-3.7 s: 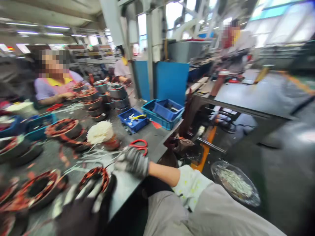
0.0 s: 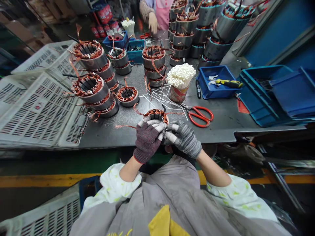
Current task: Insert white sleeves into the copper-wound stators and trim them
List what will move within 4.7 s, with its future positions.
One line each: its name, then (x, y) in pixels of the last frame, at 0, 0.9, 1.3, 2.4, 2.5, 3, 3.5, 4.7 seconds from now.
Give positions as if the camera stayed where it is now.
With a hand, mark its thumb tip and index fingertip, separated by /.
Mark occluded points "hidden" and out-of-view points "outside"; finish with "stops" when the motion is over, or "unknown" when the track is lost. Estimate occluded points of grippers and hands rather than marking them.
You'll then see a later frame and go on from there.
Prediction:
copper-wound stator: (156, 121) (155, 122) (165, 128) (158, 125) (158, 124) (156, 120) stops
thin white sleeve: hidden hidden hidden hidden hidden (170, 134) (168, 128) (178, 132)
left hand: (163, 132)/(167, 127) (160, 132)/(159, 130) (161, 139)/(163, 134) (159, 137)/(163, 134) (159, 137)/(162, 134) (158, 132)/(161, 127) (161, 127)/(161, 123) (163, 130)/(161, 125)
right hand: (164, 131)/(162, 129) (170, 132)/(169, 137) (177, 127)/(171, 121) (186, 76)/(189, 73) (189, 72)/(189, 72) (186, 157)/(177, 154) (167, 131)/(167, 130) (171, 128)/(168, 123)

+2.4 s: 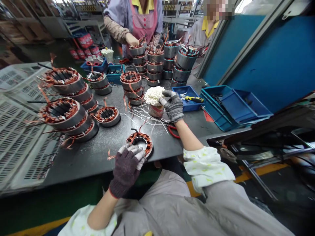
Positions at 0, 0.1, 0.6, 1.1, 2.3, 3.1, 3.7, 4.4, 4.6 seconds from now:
thin white sleeve: hidden hidden (152, 152) (150, 147) (160, 150) hidden hidden hidden hidden
left hand: (142, 158)/(145, 154) (142, 157)/(145, 154) (142, 152)/(144, 146) (143, 147)/(143, 143) (146, 149)/(144, 144) (132, 153)/(136, 151) (141, 154)/(142, 150) (141, 151)/(140, 148) (141, 151)/(141, 148)
right hand: (161, 98)/(163, 96) (162, 96)/(162, 95) (169, 175)/(160, 174) (149, 150)/(149, 148) (152, 147)/(149, 142) (140, 145)/(139, 147) (161, 102)/(163, 102) (168, 98)/(165, 96) (159, 101)/(160, 96)

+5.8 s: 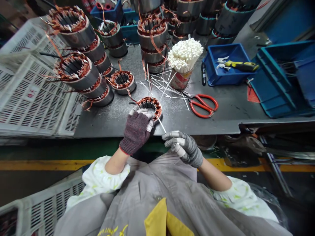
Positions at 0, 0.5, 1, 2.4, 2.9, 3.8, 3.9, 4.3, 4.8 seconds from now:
thin white sleeve: (162, 125) (161, 122) (162, 128) (161, 126) (160, 128) (160, 127) (160, 126) (172, 134) (163, 130)
right hand: (174, 146)/(166, 148) (170, 137)/(161, 141) (171, 142)/(164, 146) (170, 135)/(164, 141) (170, 138)/(164, 144) (170, 135)/(164, 143) (169, 133)/(163, 140) (161, 130)/(162, 127) (160, 124)/(159, 127)

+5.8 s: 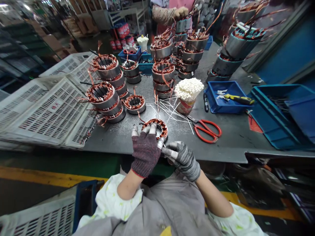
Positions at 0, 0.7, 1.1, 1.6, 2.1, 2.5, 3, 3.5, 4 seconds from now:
copper-wound stator: (155, 131) (155, 131) (155, 131) (155, 131) (155, 131) (157, 132) (165, 138) (166, 135) (167, 133)
red-handled scissors: (204, 128) (204, 128) (204, 128) (204, 128) (204, 128) (204, 128) (203, 130) (195, 136) (187, 142)
thin white sleeve: (164, 146) hidden hidden hidden hidden (163, 144) (169, 140) (168, 133) (168, 133)
left hand: (161, 137)/(155, 126) (161, 135)/(160, 127) (161, 140)/(164, 134) (164, 145)/(167, 138) (162, 142)/(164, 137) (160, 144)/(162, 141) (169, 148)/(167, 147) (160, 145)/(160, 139) (162, 141)/(161, 139)
right hand: (166, 152)/(160, 150) (164, 144)/(165, 142) (167, 142)/(170, 142) (165, 143)/(163, 141) (164, 142)/(167, 146) (170, 144)/(168, 150) (195, 126)/(205, 128) unknown

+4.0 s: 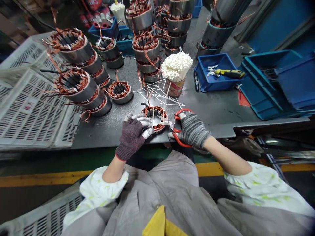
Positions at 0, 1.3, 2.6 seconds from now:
copper-wound stator: (155, 119) (150, 119) (114, 66)
copper-wound stator: (74, 84) (74, 84) (64, 85)
red-handled scissors: (178, 126) hidden (192, 108)
left hand: (151, 129)/(151, 127) (162, 133)/(158, 120) (110, 96)/(90, 75)

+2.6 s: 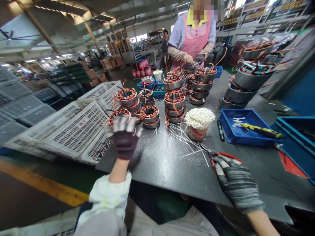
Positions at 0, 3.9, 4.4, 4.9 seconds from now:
copper-wound stator: (120, 121) (184, 159) (175, 155) (177, 154)
red-handled scissors: (219, 158) hidden (234, 160) (234, 160)
right hand: (218, 165)/(214, 158) (228, 147)/(226, 142) (175, 173)/(177, 164) (173, 173)/(174, 168)

